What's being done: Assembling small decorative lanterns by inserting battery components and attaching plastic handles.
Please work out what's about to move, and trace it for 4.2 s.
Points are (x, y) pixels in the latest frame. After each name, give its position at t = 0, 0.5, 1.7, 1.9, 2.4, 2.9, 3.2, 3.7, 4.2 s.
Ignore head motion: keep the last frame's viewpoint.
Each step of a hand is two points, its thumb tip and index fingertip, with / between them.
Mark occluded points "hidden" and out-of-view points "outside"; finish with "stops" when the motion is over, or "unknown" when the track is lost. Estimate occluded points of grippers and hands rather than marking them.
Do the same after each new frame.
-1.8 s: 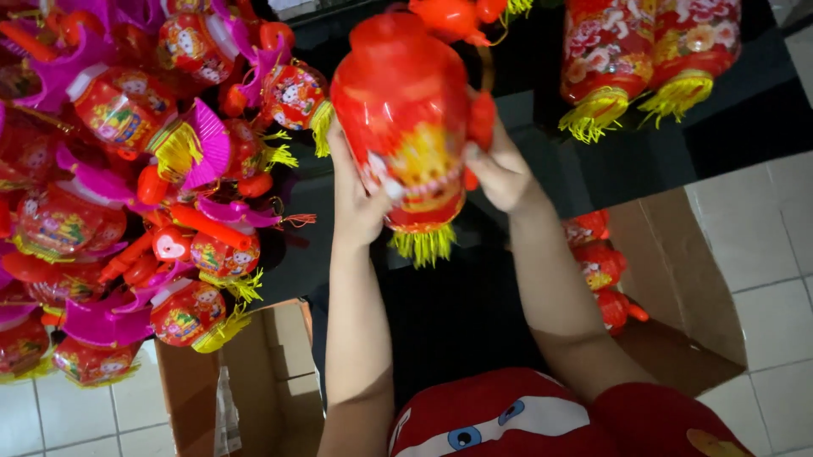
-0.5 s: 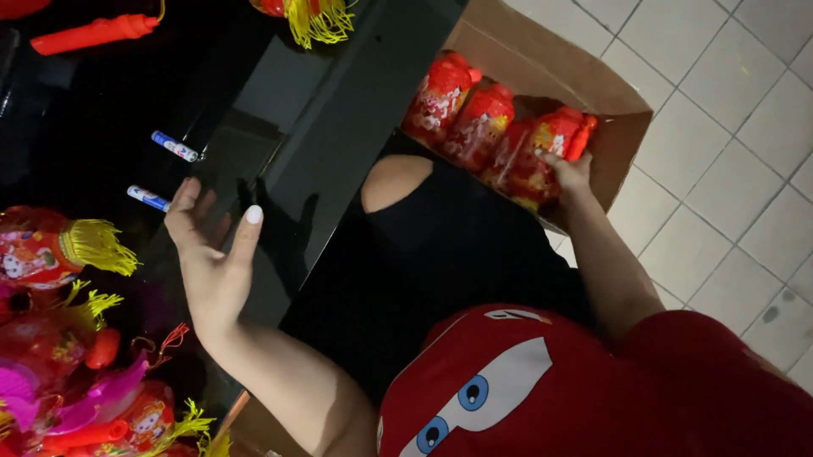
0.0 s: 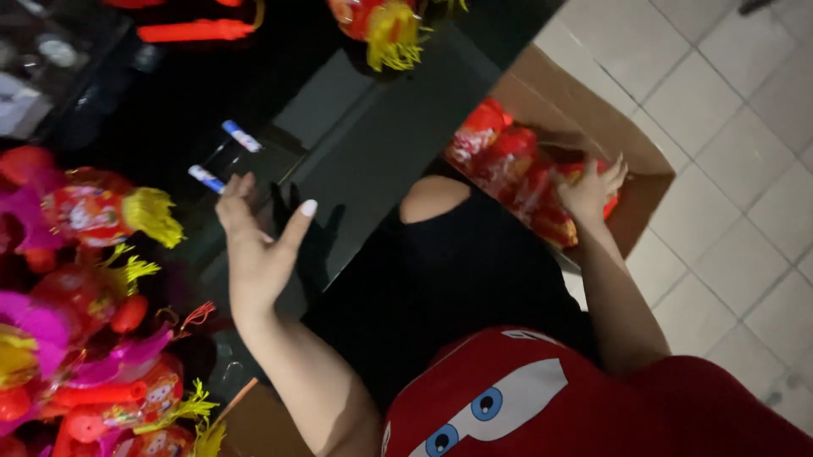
red cylindrical lantern with yellow tassel: (568, 203) (580, 302) stops
red cylindrical lantern with yellow tassel: (570, 26) (570, 26) (644, 21) (541, 72) (385, 101) (424, 87) (358, 118) (361, 160) (385, 168)
red cylindrical lantern with yellow tassel: (371, 15) (477, 21) (426, 110) stops
red plastic handle tube: hidden hidden (422, 40) (390, 97) (317, 228) (319, 182) (264, 185) (279, 189) (261, 201)
left hand: (311, 206)/(249, 178) (373, 208)/(326, 166) (374, 197)/(294, 145) (382, 213)/(278, 143) (279, 178)/(306, 151) (302, 181)/(336, 162) (308, 178)/(295, 180) (363, 208)/(314, 176) (345, 194)/(303, 204)
right hand: (556, 180)/(591, 152) (436, 46)/outside (666, 55)/outside (591, 92)/(627, 2) (409, 156)/(401, 74) (409, 168)/(395, 84) (390, 193)/(368, 108) (388, 189)/(372, 132) (428, 167)/(399, 133)

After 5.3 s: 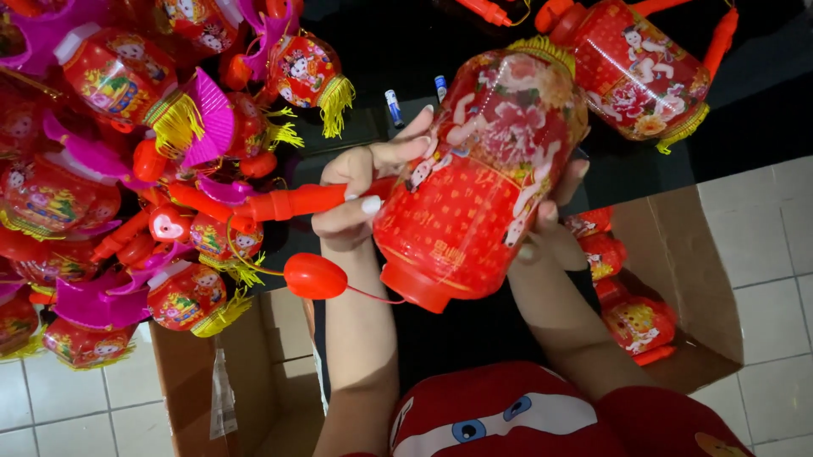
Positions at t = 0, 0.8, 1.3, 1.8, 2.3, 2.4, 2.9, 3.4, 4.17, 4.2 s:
red cylindrical lantern with yellow tassel: (480, 175) (460, 114) (476, 104) (385, 74) (398, 77) (401, 80) (379, 81) (411, 80) (397, 80) (403, 83)
red plastic handle tube: (311, 201) (406, 115) (410, 129) (343, 129) (345, 127) (347, 127) (329, 133) (369, 143) (353, 149) (360, 149)
left hand: (382, 202)/(358, 205) (441, 129)/(405, 110) (461, 146)/(446, 91) (389, 113)/(366, 92) (390, 118)/(378, 98) (389, 120)/(382, 100) (363, 116)/(362, 93) (442, 154)/(371, 86) (429, 154)/(344, 88) (434, 155)/(355, 89)
right hand: (460, 232)/(527, 135) (508, 98)/(470, 107) (532, 100)/(492, 77) (484, 134)/(470, 159) (483, 133)/(502, 96) (484, 134)/(498, 109) (475, 210)/(475, 202) (436, 198)/(437, 169) (451, 203)/(476, 84) (446, 202)/(461, 112)

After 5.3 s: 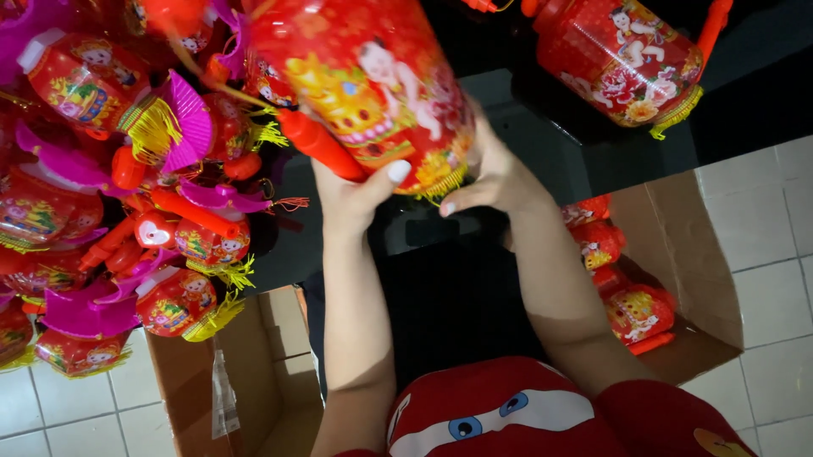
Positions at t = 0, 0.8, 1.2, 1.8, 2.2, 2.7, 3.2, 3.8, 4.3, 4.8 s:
red cylindrical lantern with yellow tassel: (366, 86) (425, 88) (463, 149) (391, 133) (364, 162) stops
red plastic handle tube: (324, 147) (361, 123) (349, 136) (308, 147) (367, 134) (400, 123) (419, 128) stops
left hand: (402, 159)/(341, 95) (391, 129)/(378, 79) (382, 133)/(385, 108) (271, 118)/(316, 102) (324, 113)/(346, 86) (363, 111)/(375, 75) (366, 115)/(374, 86) (355, 120)/(363, 88) stops
right hand: (428, 215)/(432, 93) (476, 166)/(451, 100) (445, 177)/(484, 74) (419, 176)/(436, 99) (450, 138)/(428, 119) (441, 139)/(439, 156) (448, 147)/(453, 151) (452, 148)/(458, 129) (453, 150)/(454, 129) (448, 150)/(458, 124)

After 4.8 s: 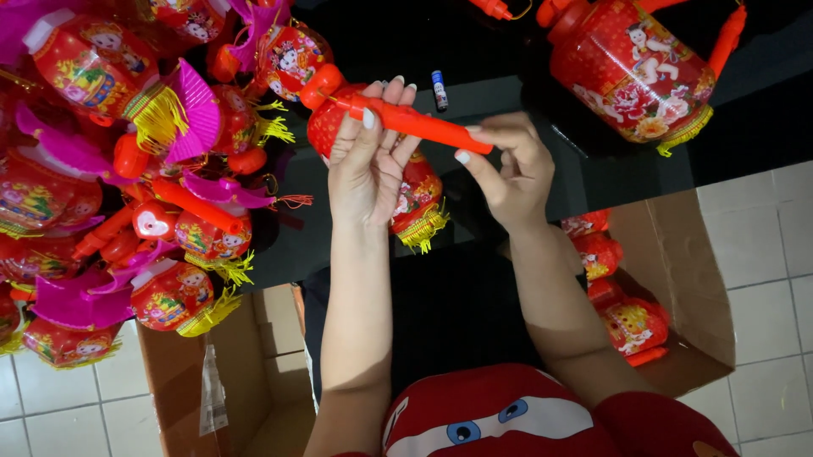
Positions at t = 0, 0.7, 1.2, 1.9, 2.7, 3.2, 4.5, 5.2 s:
red plastic handle tube: (432, 129) (428, 132) (404, 108) (386, 134) (428, 148) (424, 160) (427, 155) (357, 140)
blue and white AA battery: (440, 90) (440, 90) (440, 90) (441, 88) (485, 117) (485, 131) hidden hidden
left hand: (372, 117)/(379, 87) (367, 112)/(377, 84) (368, 108)/(398, 95) (368, 116)/(381, 139) (402, 131)/(390, 160) (393, 134)/(393, 156) (399, 135)/(404, 148) (332, 122)/(339, 142)
right hand: (463, 154)/(474, 129) (472, 149)/(464, 146) (417, 158)/(421, 132) (438, 89)/(447, 93) (497, 115)/(525, 104) (499, 124)/(525, 114) (464, 140)/(463, 135) (403, 104)/(401, 87)

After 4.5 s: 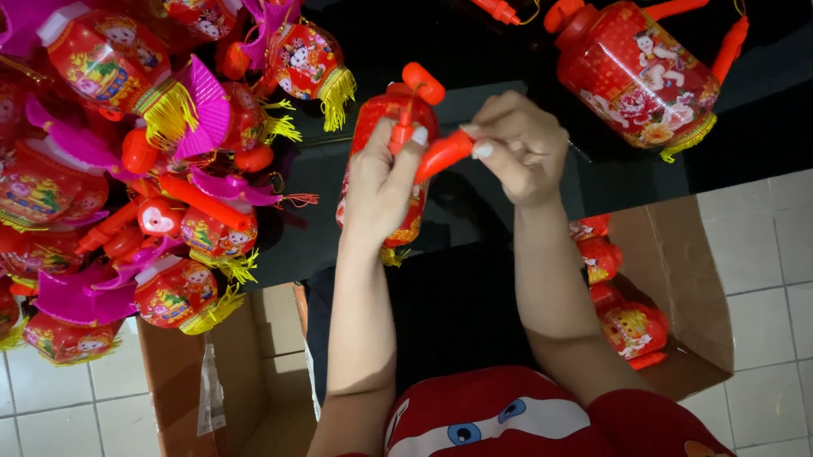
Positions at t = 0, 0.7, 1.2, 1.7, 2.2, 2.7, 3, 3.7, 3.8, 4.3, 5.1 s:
red plastic handle tube: (440, 156) (371, 139) (419, 134) (426, 136) (427, 129) (471, 106) (438, 140) (430, 125) (429, 124) (456, 137) (456, 139)
blue and white AA battery: hidden (404, 93) (495, 54) (488, 86) (449, 97) (473, 39) (398, 104) hidden hidden hidden hidden
left hand: (413, 135)/(416, 149) (347, 121)/(354, 141) (393, 119)/(392, 141) (401, 118)/(400, 142) (396, 116)/(411, 129) (358, 110)/(389, 89) (364, 113)/(376, 86) (386, 112)/(384, 93) (388, 112)/(385, 90) (406, 122)/(402, 86) (406, 123)/(395, 82)
right hand: (478, 142)/(477, 137) (411, 106)/(409, 89) (490, 71)/(512, 13) (491, 101)/(506, 55) (433, 134)/(434, 75) (479, 89)/(453, 69) (445, 136)/(421, 100) (435, 131)/(427, 123) (440, 126)/(429, 125) (453, 137)/(452, 112) (445, 149)/(442, 115)

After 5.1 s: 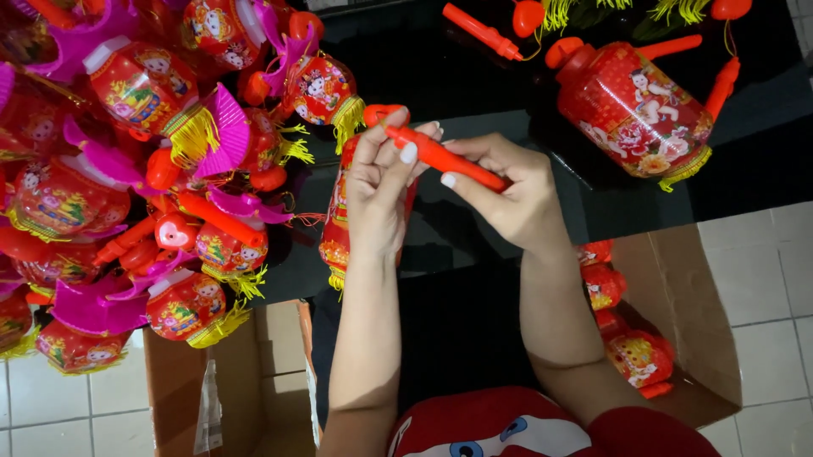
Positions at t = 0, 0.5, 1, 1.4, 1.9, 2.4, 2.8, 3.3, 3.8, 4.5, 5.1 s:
red cylindrical lantern with yellow tassel: (358, 206) (358, 206) (358, 206) (358, 206) (358, 206) (358, 206) (358, 206) (358, 206) (407, 185) (425, 138) (423, 136)
red plastic handle tube: (460, 166) (450, 169) (454, 173) (462, 185) (443, 178) (446, 189) (440, 178) (452, 204) (516, 132) (499, 134) (498, 137)
left hand: (413, 151)/(404, 113) (407, 149)/(401, 119) (417, 154)/(406, 123) (415, 157)/(407, 124) (396, 154)/(388, 124) (403, 158)/(393, 128) (413, 160)/(394, 131) (432, 194)/(414, 147) (424, 226)/(359, 154) (418, 162)/(382, 125) (422, 163)/(385, 126)
right hand: (449, 175)/(447, 144) (458, 179)/(451, 149) (460, 178)/(452, 155) (459, 179)/(445, 168) (448, 181)/(436, 153) (442, 177)/(430, 176) (424, 176)/(420, 171) (459, 169)/(437, 205) (540, 101)/(492, 132) (518, 107)/(480, 127) (515, 110)/(479, 130)

